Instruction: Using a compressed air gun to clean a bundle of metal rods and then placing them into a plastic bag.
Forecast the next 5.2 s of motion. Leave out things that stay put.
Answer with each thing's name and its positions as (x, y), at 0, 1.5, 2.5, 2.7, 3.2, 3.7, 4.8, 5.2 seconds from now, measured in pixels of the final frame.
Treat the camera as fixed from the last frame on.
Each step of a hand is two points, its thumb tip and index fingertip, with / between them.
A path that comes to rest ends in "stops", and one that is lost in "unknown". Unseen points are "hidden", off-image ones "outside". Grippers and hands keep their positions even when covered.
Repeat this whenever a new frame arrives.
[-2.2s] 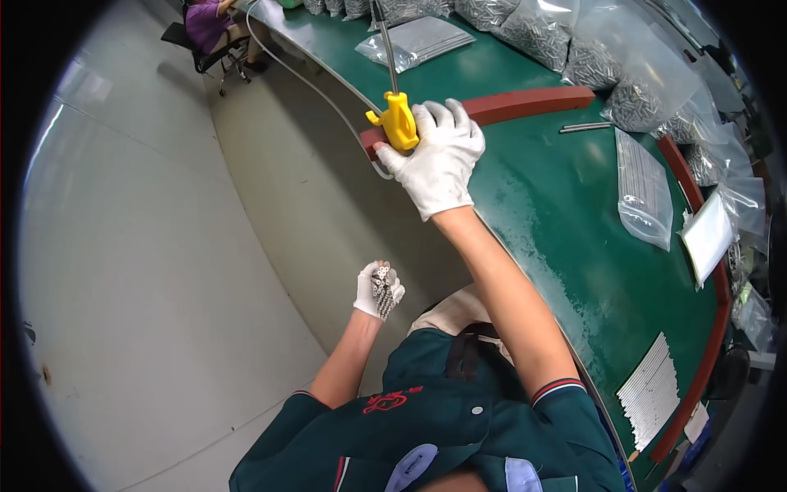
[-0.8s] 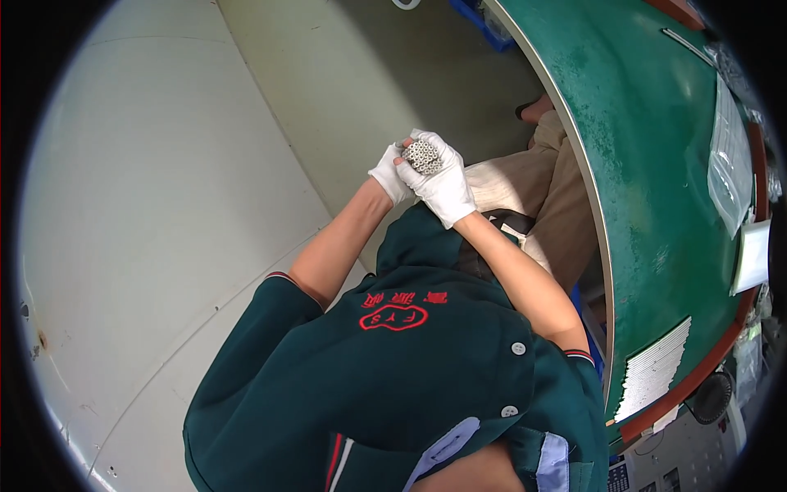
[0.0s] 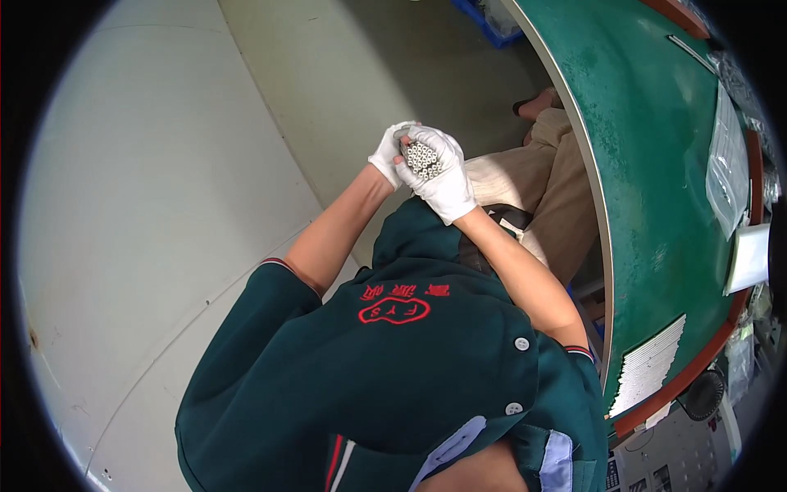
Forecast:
bundle of metal rods: (421, 157) (700, 357) (697, 284) (688, 311) (696, 271) (724, 190) (737, 180) hidden
clear zip bag of rods: (727, 164) (727, 164) (727, 164) (727, 164) (729, 169) (744, 169) (728, 157) (727, 162)
left hand: (409, 123)/(411, 129) (708, 263)/(697, 267) (718, 296)/(714, 281) (725, 237)/(740, 187) (711, 180)/(719, 175) (737, 179)/(738, 175) (728, 184)/(728, 174) (715, 172)/(714, 165)
right hand: (395, 159)/(404, 137) (729, 359)/(740, 359) (671, 286)/(686, 274) (674, 308)/(677, 293) (693, 261)/(684, 248) (721, 175)/(723, 177) (715, 203)/(719, 204) (709, 215)/(716, 206)

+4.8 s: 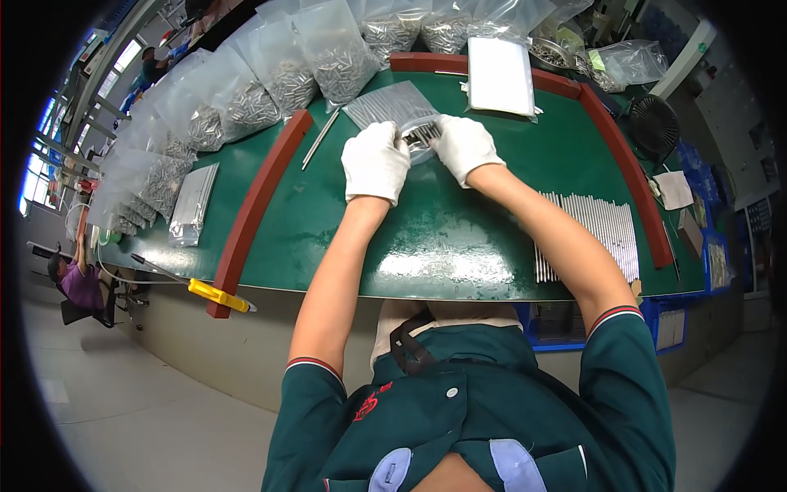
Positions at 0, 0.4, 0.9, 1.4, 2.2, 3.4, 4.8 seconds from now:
clear zip bag of rods: (396, 116) (399, 119) (394, 114) (398, 118) (396, 139) stops
left hand: (399, 138)/(391, 138) (394, 149)/(388, 150) (395, 141)/(387, 144) (390, 143)/(383, 147) (399, 208)/(391, 200) (334, 247)/(321, 250) (372, 186)/(364, 193)
right hand: (431, 141)/(436, 132) (437, 153)/(432, 142) (426, 127)/(434, 123) (427, 128)/(438, 113) (436, 146)/(442, 135) (433, 171)/(433, 139) (442, 141)/(448, 141)

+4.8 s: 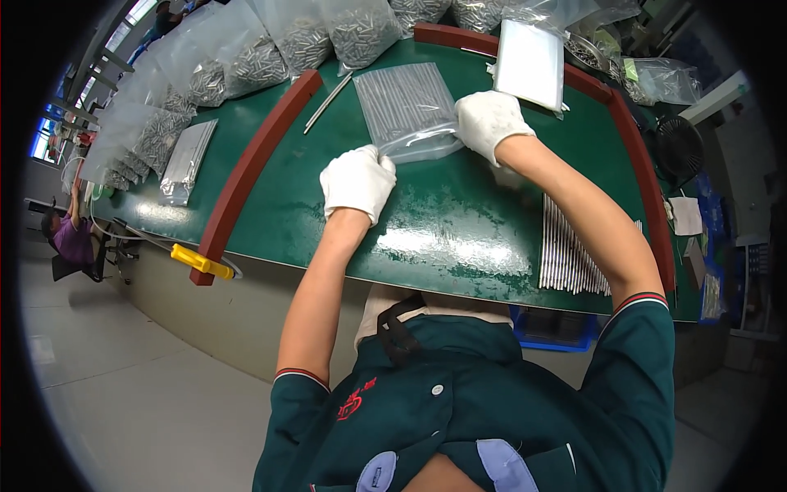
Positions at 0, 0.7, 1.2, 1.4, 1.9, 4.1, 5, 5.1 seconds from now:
left hand: (379, 159)/(370, 166) (376, 170)/(352, 164) (360, 188)/(339, 171) (329, 210)/(316, 201) (440, 241)/(441, 228) (489, 225)/(486, 216) (502, 225)/(500, 216) (501, 225)/(499, 216)
right hand: (461, 122)/(467, 123) (447, 154)/(469, 149) (524, 174)/(529, 159) (647, 232)/(648, 224) (635, 254)/(640, 262) (645, 236)/(637, 214) (629, 255)/(628, 248) (629, 256)/(627, 249)

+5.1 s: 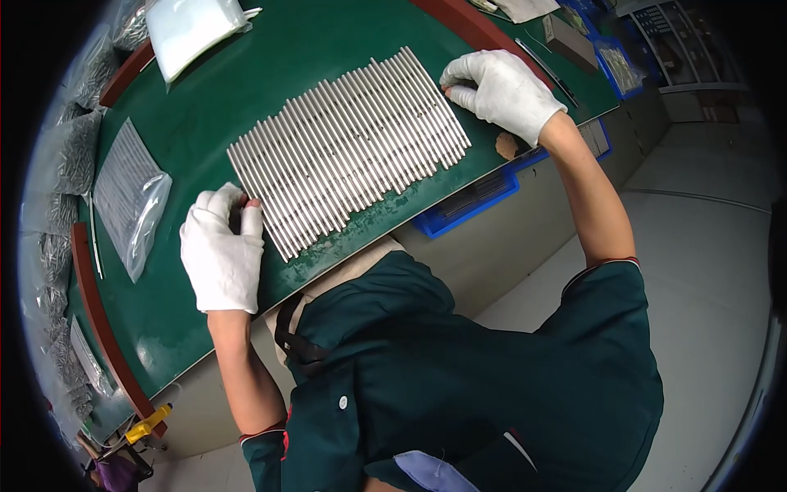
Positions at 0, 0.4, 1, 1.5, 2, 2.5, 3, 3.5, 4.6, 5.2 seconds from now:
bundle of metal rods: (350, 149) (351, 147) (349, 150) (341, 153) (297, 174) (257, 174) (244, 169) (230, 152) (237, 146) (188, 236)
left hand: (247, 202)/(236, 197) (246, 202)/(234, 196) (246, 202)/(234, 198) (242, 202)/(230, 203) (216, 192)/(189, 192) (217, 174)/(204, 174) (268, 198)/(215, 180) (228, 192)/(202, 168) (235, 199)/(213, 173) (217, 237)/(189, 213)
right hand: (450, 88)/(445, 80) (446, 87)/(442, 80) (446, 80)/(443, 76) (448, 88)/(426, 83) (398, 144)/(365, 140) (284, 175)/(265, 167) (264, 182)/(241, 167) (265, 135)/(220, 127) (253, 159)/(222, 73) (164, 305)/(141, 269)

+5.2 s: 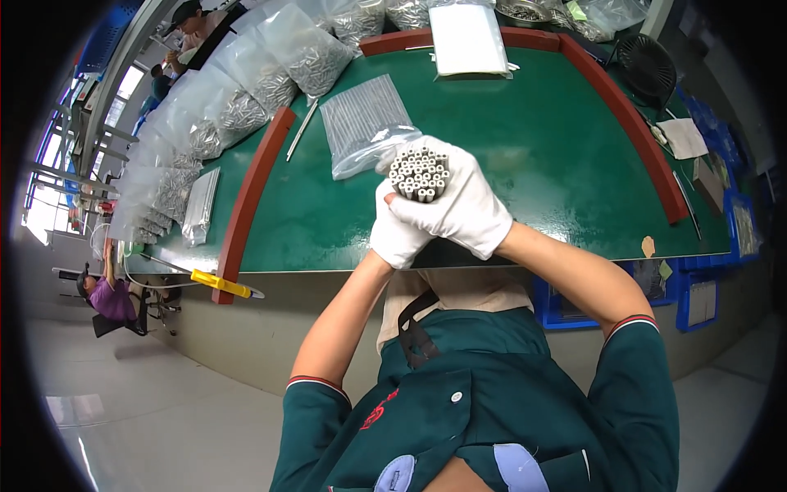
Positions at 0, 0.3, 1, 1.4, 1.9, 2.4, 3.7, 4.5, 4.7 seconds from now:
bundle of metal rods: (419, 178) (429, 173) (440, 165) (438, 155) (447, 132) (453, 139) (458, 149) (408, 269) (410, 231)
left hand: (449, 191)/(440, 162) (453, 195)/(442, 152) (462, 209)/(459, 162) (466, 204)/(469, 174) (469, 175)/(469, 149) (463, 160)/(469, 140) (472, 198)/(460, 144) (405, 326)/(437, 300) (399, 286)/(416, 259)
right hand: (387, 197)/(388, 163) (404, 216)/(398, 147) (411, 204)/(401, 155) (412, 194)/(403, 161) (428, 162)/(414, 125) (447, 127)/(428, 114) (429, 147)/(434, 126) (381, 227)/(382, 223) (392, 175)/(387, 185)

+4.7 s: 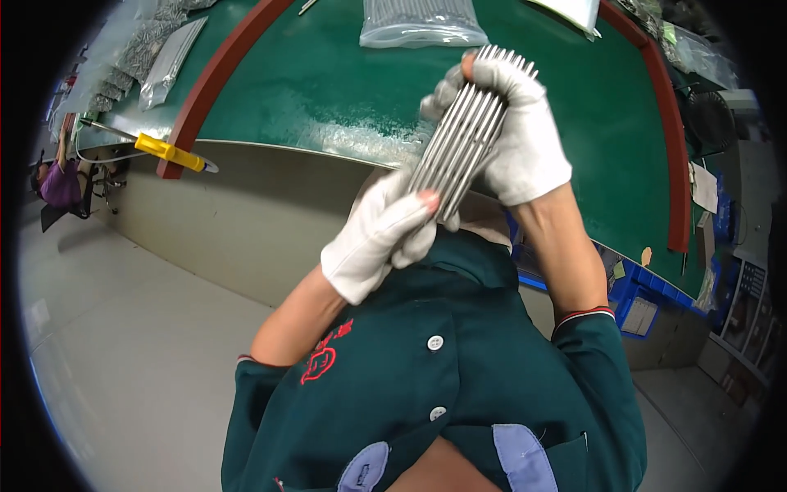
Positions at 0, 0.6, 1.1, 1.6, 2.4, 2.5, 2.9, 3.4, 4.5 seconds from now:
bundle of metal rods: (466, 139) (515, 52) (501, 69) (485, 58) (457, 102) (368, 144) (309, 248) (324, 243) (309, 262)
left hand: (437, 203)/(446, 173) (499, 124)/(471, 52) (505, 113)/(507, 71) (502, 106)/(501, 67) (356, 113)/(410, 116) (303, 157)/(346, 143) (292, 251)/(301, 239) (317, 236)/(320, 231) (297, 255)/(301, 258)
right hand: (472, 66)/(459, 75) (484, 16)/outside (476, 124)/(472, 2) (434, 87)/(452, 30) (422, 75)/(437, 42) (310, 174)/(322, 120) (284, 274)/(276, 257) (304, 269)/(294, 249) (188, 191)/(188, 141)

